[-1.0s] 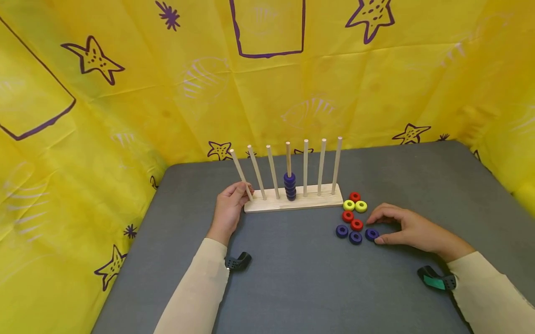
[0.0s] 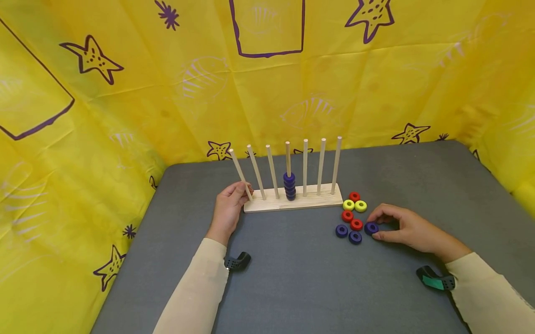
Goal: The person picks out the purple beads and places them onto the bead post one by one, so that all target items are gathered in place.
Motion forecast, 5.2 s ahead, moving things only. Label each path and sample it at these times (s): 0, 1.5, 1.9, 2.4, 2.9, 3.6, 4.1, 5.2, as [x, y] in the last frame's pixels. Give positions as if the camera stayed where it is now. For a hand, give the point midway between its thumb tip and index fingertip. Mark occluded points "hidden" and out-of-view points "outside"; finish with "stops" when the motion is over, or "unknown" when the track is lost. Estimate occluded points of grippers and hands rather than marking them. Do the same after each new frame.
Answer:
purple bead: [371, 228] [374, 221] [373, 220] [372, 216] [370, 214] [361, 198] [345, 184] [320, 149]
right hand: [369, 231] [370, 221] [369, 220] [369, 218] [367, 217] [356, 203] [341, 190] [315, 153]

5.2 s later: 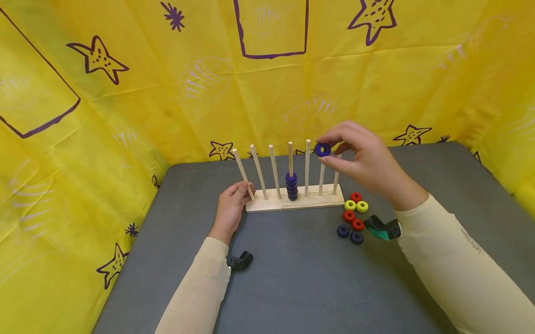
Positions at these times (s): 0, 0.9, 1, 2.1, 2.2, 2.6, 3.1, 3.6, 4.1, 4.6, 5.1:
purple bead: [323, 149] [296, 141] [294, 141] [291, 142] [290, 142] [291, 171] stops
right hand: [318, 153] [291, 144] [290, 144] [284, 144] [285, 144] [285, 145] [292, 130] [305, 119] [315, 126] [321, 141] [333, 153]

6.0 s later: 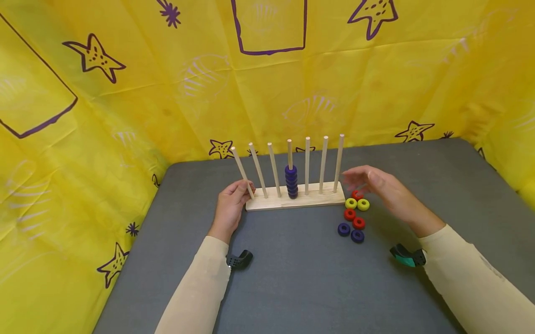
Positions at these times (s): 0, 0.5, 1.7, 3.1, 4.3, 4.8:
purple bead: [358, 236] [358, 236] [356, 234] [360, 229] [361, 221] [361, 215]
right hand: [353, 175] [363, 194] [353, 231] [353, 234] [353, 226] [356, 220]

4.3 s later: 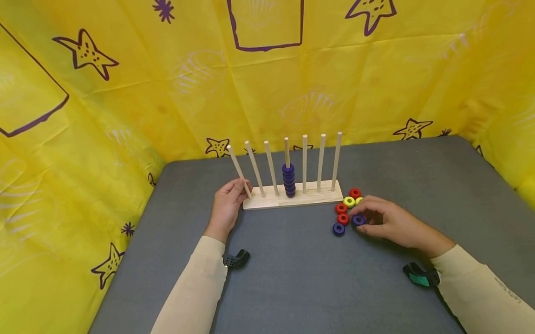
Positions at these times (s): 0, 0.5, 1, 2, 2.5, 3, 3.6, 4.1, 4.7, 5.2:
purple bead: [359, 220] [360, 214] [359, 212] [355, 199] [345, 187] [331, 171] [313, 153] [301, 145] [291, 141] [287, 140]
right hand: [351, 224] [354, 219] [354, 217] [351, 204] [340, 193] [326, 176] [308, 157] [296, 148] [286, 144] [281, 144]

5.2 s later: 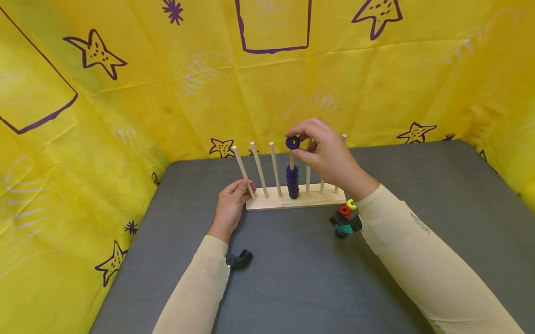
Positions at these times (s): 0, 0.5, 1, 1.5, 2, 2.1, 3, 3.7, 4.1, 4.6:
purple bead: [293, 142] [291, 139] [291, 138] [292, 139] [292, 163] stops
right hand: [286, 145] [285, 141] [285, 140] [285, 141] [285, 142] [285, 142] [301, 121] [314, 121] [328, 121] [340, 130]

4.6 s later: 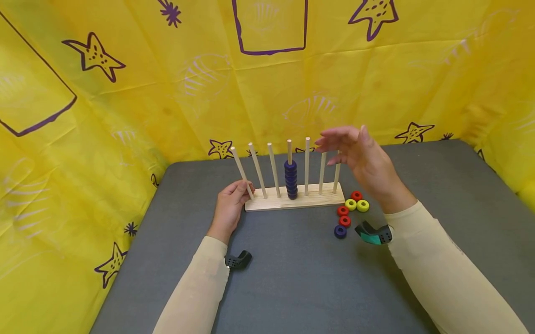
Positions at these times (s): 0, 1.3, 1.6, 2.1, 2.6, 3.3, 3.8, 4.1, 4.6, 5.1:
red bead: [344, 221] [344, 221] [344, 221] [344, 221] [336, 217] stops
right hand: [337, 130] [341, 175] [345, 184] [348, 203] [344, 210] [337, 234] [337, 237] [337, 237] [336, 235] [336, 233]

